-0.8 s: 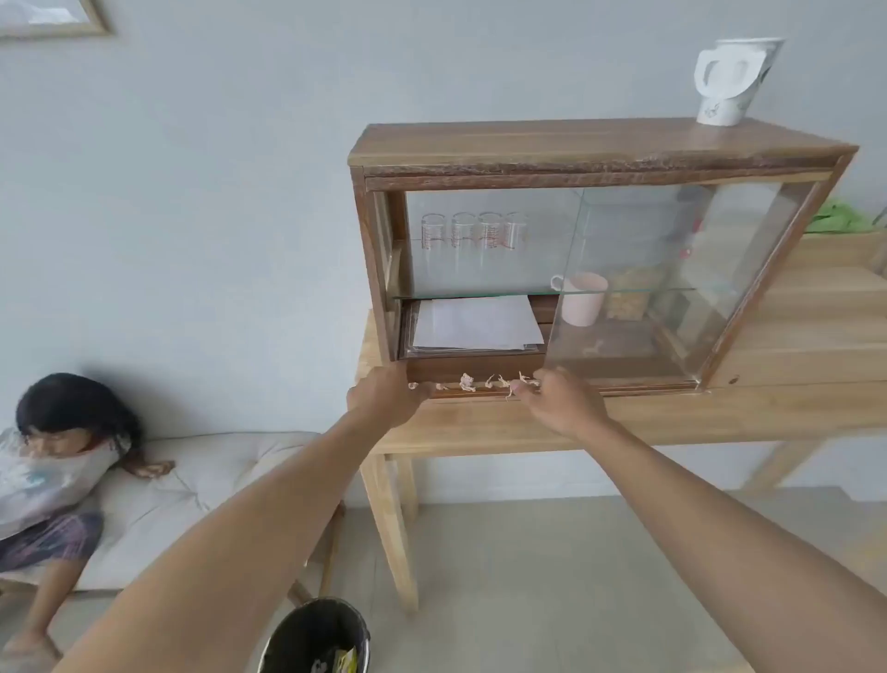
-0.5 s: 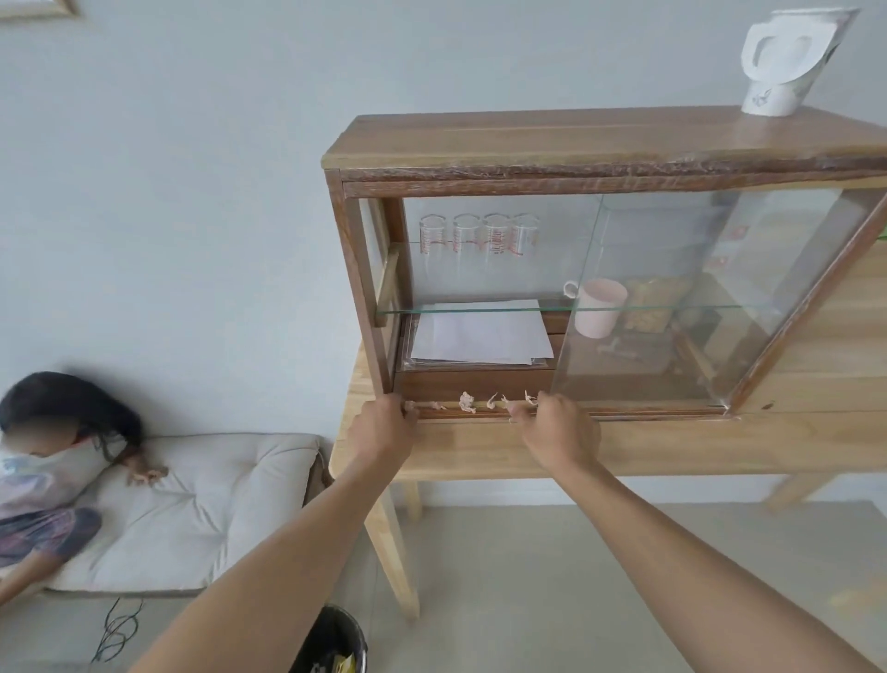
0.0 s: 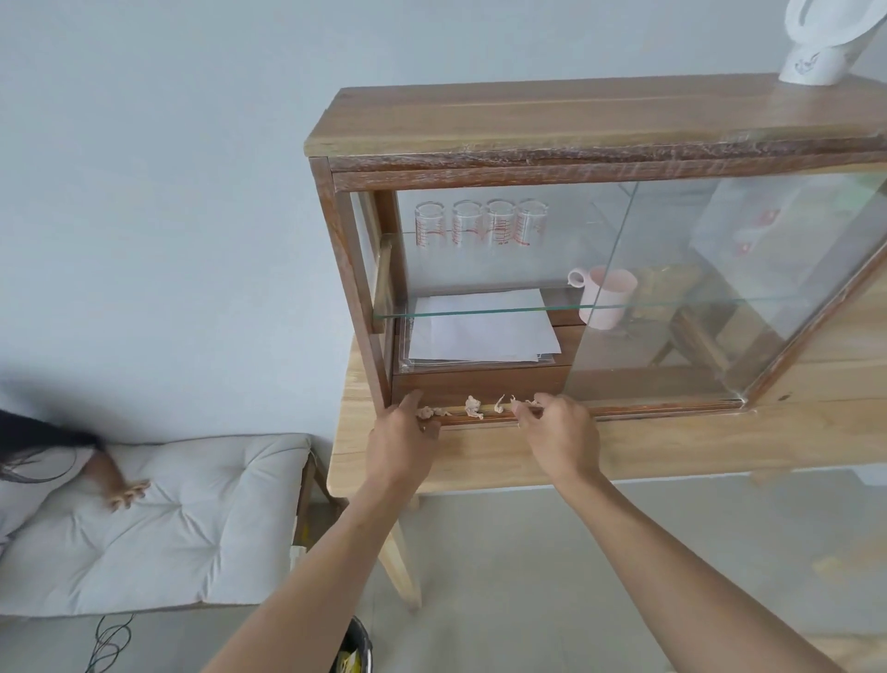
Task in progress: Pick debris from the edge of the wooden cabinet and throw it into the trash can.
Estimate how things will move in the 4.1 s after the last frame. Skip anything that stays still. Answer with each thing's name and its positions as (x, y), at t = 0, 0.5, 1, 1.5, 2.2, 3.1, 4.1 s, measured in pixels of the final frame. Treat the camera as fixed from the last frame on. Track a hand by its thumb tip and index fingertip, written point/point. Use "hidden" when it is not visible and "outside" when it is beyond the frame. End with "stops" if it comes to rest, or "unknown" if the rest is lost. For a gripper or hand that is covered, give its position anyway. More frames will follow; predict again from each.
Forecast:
pale debris scraps: (428, 412) (442, 413) (447, 412) (445, 413) (441, 414) outside hidden
pale debris scraps: (499, 405) (502, 403) (499, 404) (477, 408) (504, 419) (325, 659) hidden
left hand: (433, 419)/(418, 390) (427, 410)/(431, 405) (438, 408)/(442, 411) (435, 402)/(438, 406) (444, 432)/(446, 437) outside outside/(232, 647)
right hand: (517, 401)/(533, 410) (526, 404)/(524, 408) (514, 401)/(509, 408) (506, 405)/(496, 409) (497, 430)/(487, 435) (328, 655)/(323, 666) outside/(296, 626)

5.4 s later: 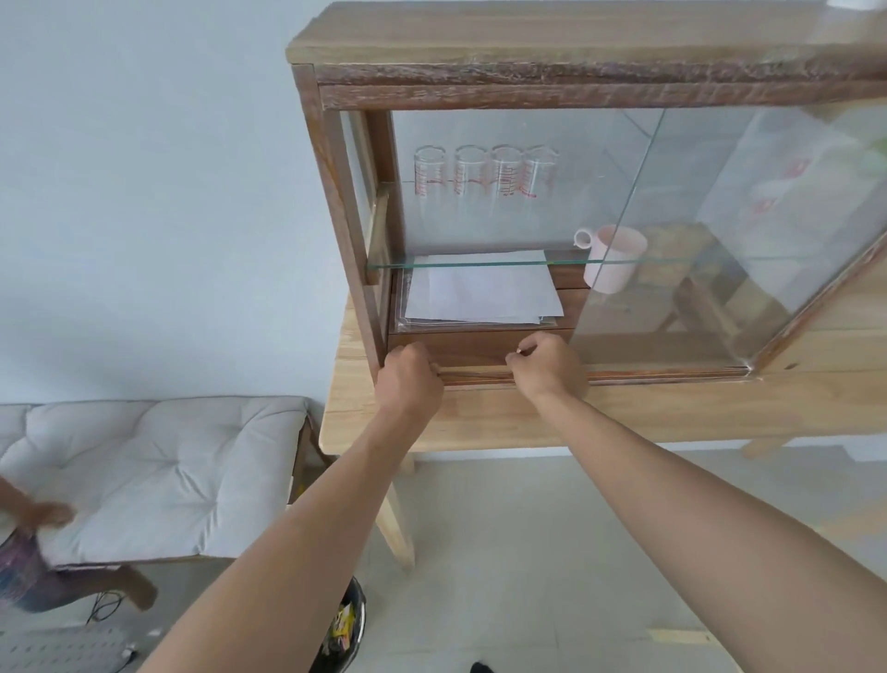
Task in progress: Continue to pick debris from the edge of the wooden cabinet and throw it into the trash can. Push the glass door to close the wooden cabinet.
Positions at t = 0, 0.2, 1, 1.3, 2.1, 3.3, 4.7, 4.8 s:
small pale debris shaving: (523, 352) (505, 363) (425, 407) hidden hidden hidden hidden hidden
left hand: (427, 364)/(426, 370) (424, 371)/(424, 371) (278, 576)/(279, 578) (248, 592)/(246, 596) (270, 547)/(271, 551) (252, 637)/(234, 618) (398, 325)/(363, 258) (394, 327)/(361, 261)
right hand: (514, 353)/(515, 351) (529, 365)/(519, 375) (359, 520)/(356, 519) (410, 408)/(414, 405) (348, 486)/(346, 492) (283, 605)/(300, 587) (701, 295)/(730, 204) (700, 293)/(730, 203)

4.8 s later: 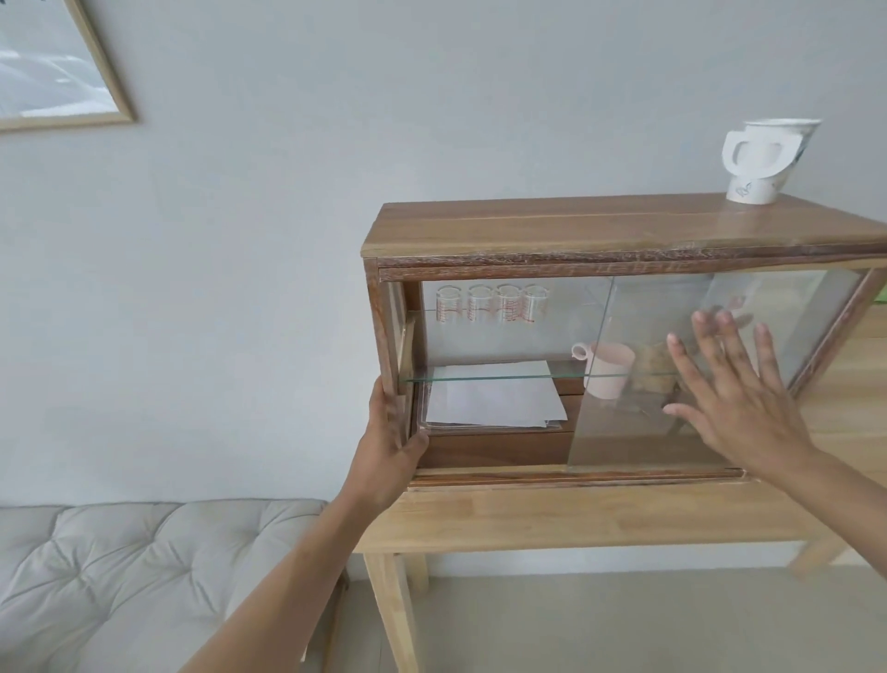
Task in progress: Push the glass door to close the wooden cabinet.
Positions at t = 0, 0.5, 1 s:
sliding glass cabinet door: (697, 372) (625, 371) (522, 374)
right hand: (675, 401)/(682, 332) (599, 403)/(596, 333) (519, 407)/(501, 335)

